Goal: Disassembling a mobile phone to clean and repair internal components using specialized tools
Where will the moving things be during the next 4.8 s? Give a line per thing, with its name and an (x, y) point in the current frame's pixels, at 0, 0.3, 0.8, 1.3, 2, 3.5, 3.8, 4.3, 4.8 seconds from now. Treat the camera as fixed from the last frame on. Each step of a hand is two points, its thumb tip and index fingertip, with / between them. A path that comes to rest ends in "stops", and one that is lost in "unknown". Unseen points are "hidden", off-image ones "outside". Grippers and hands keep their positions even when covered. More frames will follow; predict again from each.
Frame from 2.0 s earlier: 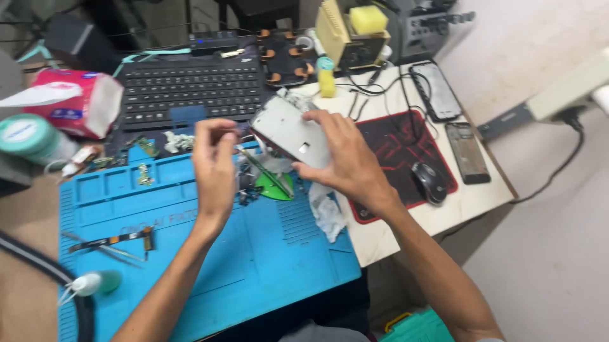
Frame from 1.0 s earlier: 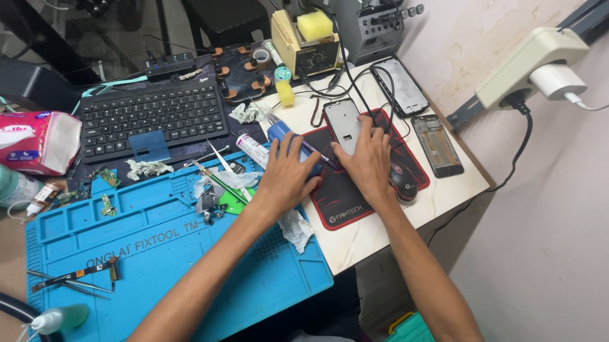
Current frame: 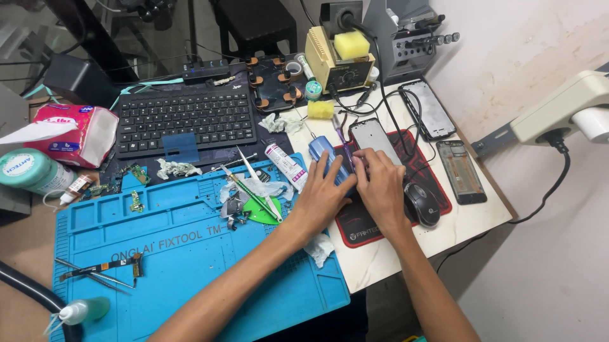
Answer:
crumpled grey-white tissue wad: (280, 123) (280, 123) (276, 123) (283, 127) (252, 180) (234, 191) (251, 161) (234, 171) (239, 188)
crumpled stained tissue scrap: (177, 169) (177, 169) (177, 169) (159, 168) (194, 161) (160, 165) (166, 159) (213, 171) hidden
pale bluish tissue scrap: (262, 188) (262, 188) (262, 188) (262, 188) (225, 184) (210, 202) (217, 167) (221, 166) hidden
left hand: (347, 200)/(354, 179) (350, 200)/(361, 180) (312, 189)/(313, 181) (193, 168)/(200, 159) (177, 166)/(185, 157) (139, 169)/(148, 156) (147, 167)/(154, 154) (223, 178)/(226, 171) (235, 190)/(227, 179)
right hand: (355, 160)/(354, 157) (356, 149)/(352, 146) (289, 133)/(275, 118) (280, 129)/(265, 121) (249, 193)/(246, 181) (233, 198)/(224, 187) (238, 177)/(242, 165) (234, 184)/(229, 177) (204, 207)/(206, 157)

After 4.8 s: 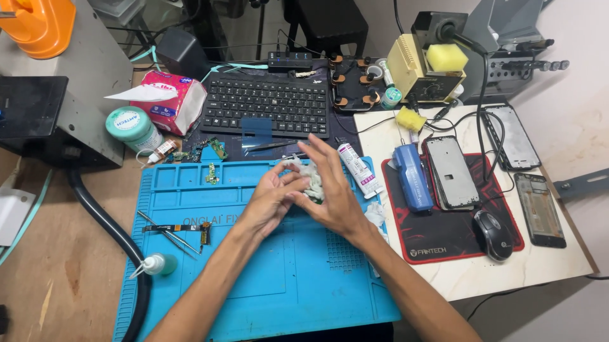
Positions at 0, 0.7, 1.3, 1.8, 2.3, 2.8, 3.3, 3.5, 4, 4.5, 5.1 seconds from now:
crumpled grey-white tissue wad: (308, 180) (404, 158) (343, 173) (354, 158) (364, 145) (372, 133) (359, 140) (354, 143) hidden hidden hidden
white and purple glue tube: (360, 170) (360, 170) (360, 170) (360, 170) (360, 170) (360, 170) (360, 170) (358, 176) (337, 164) (366, 154) (366, 154)
left hand: (309, 181)/(300, 168) (324, 190)/(334, 173) (334, 180)/(342, 169) (309, 176)/(332, 170) (307, 172)/(331, 159) (304, 169)/(326, 156) (302, 168)/(323, 157) (302, 169)/(323, 159) (305, 168)/(323, 159) (301, 167)/(319, 158) (303, 166)/(315, 156)
right hand: (285, 191)/(297, 144) (427, 123)/(398, 168) (342, 148)/(328, 136) (317, 160)/(321, 173) (365, 115)/(362, 156) (359, 137)/(361, 136) (352, 141)/(353, 141) (341, 150)/(340, 145) (344, 174)/(339, 175) (343, 169)/(340, 168) (334, 172)/(337, 166)

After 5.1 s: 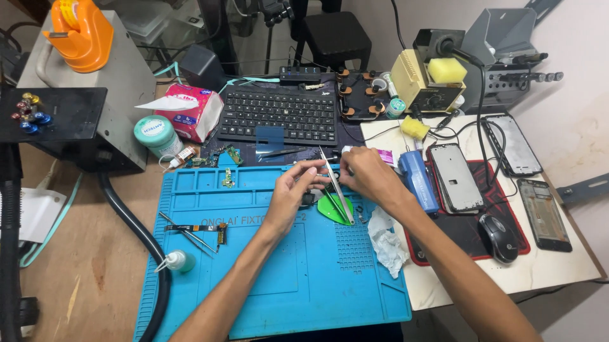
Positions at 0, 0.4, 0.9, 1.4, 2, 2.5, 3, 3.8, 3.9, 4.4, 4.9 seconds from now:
crumpled grey-white tissue wad: hidden (347, 168) (346, 173) (381, 145) (351, 153) (321, 150) (339, 142) (344, 181) stops
white and purple glue tube: (379, 157) (379, 157) (379, 157) (359, 153) (374, 137) stops
left hand: (315, 168)/(326, 160) (323, 177)/(327, 158) (319, 175)/(322, 168) (325, 182)/(325, 156) (304, 170)/(309, 154) (302, 168)/(308, 156) (304, 168)/(310, 155) (325, 184)/(330, 174) (325, 184)/(331, 175) (334, 192)/(340, 182) (342, 189)/(341, 180)
right hand: (343, 176)/(346, 171) (320, 169)/(323, 166) (321, 173)/(319, 162) (349, 138)/(352, 130) (341, 156)/(338, 154) (319, 151)/(315, 151) (324, 140)/(323, 141) (332, 136)/(344, 168) (336, 135)/(340, 165) (339, 144)/(322, 143) (331, 159)/(324, 137)

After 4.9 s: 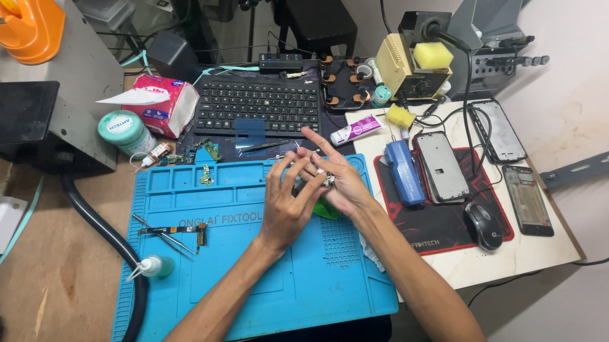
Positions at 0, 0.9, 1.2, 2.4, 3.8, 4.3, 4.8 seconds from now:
crumpled grey-white tissue wad: (325, 178) (324, 164) (322, 175) hidden hidden (327, 124) (327, 124)
left hand: (325, 186)/(323, 177) (330, 190)/(334, 176) (326, 185)/(331, 177) (290, 170)/(313, 165) (278, 159)/(287, 167) (112, 141)/(130, 141) outside
right hand: (313, 154)/(306, 130) (335, 144)/(316, 127) (351, 139)/(291, 136) (302, 160)/(313, 180) (304, 127)/(297, 114) (130, 134)/(125, 126) (15, 163)/outside

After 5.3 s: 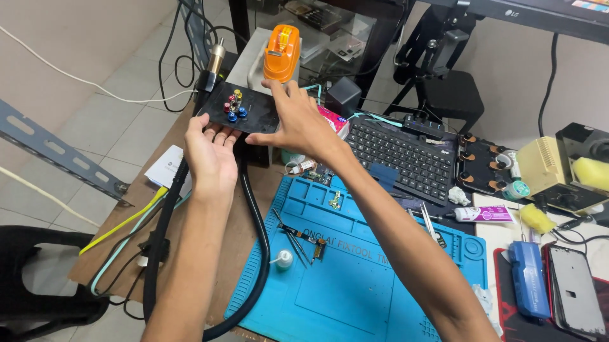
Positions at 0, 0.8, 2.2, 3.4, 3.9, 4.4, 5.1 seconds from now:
black holder plate with coloured knobs: (240, 109) (395, 216) (370, 211) (371, 212) (367, 208) (368, 208) (375, 213)
silver tweezers: (429, 226) (429, 226) (429, 226) (429, 226) (431, 236) (442, 253) (450, 219)
thin green-handled tool: (423, 243) (423, 243) (423, 243) (423, 243) (419, 234) (427, 244) (441, 217)
left hand: (208, 110)/(207, 108) (368, 205)/(373, 201) (347, 211)/(350, 204) (346, 211)/(349, 204) (343, 208)/(346, 200) (342, 209)/(344, 201) (349, 214)/(350, 205)
right hand: (247, 144)/(263, 83) (412, 260)/(422, 204) (417, 244)/(417, 243) (432, 236)/(439, 218) (426, 243)/(426, 223) (415, 252)/(419, 224) (444, 229)/(444, 210)

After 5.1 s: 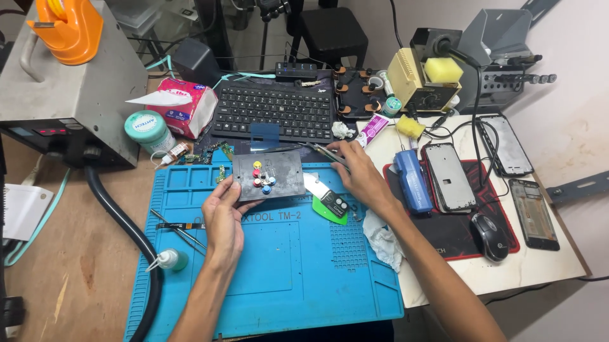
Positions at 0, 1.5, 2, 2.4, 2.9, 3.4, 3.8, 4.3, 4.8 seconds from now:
black holder plate with coloured knobs: (268, 175) (296, 183) (296, 188) stops
left hand: (236, 185)/(239, 176) (268, 188)/(271, 175) (268, 186)/(272, 177) (257, 187)/(262, 180) (263, 195)/(265, 179) (263, 197)/(267, 180) (265, 195)/(268, 178) (266, 196)/(271, 185) (277, 198)/(280, 188)
right hand: (333, 166)/(328, 148) (309, 202)/(313, 163) (303, 215)/(307, 171) (303, 212)/(306, 171) (460, 205)/(431, 181) (408, 168)/(392, 159) (382, 172)/(375, 168) (372, 150)/(364, 147) (346, 154)/(339, 150)

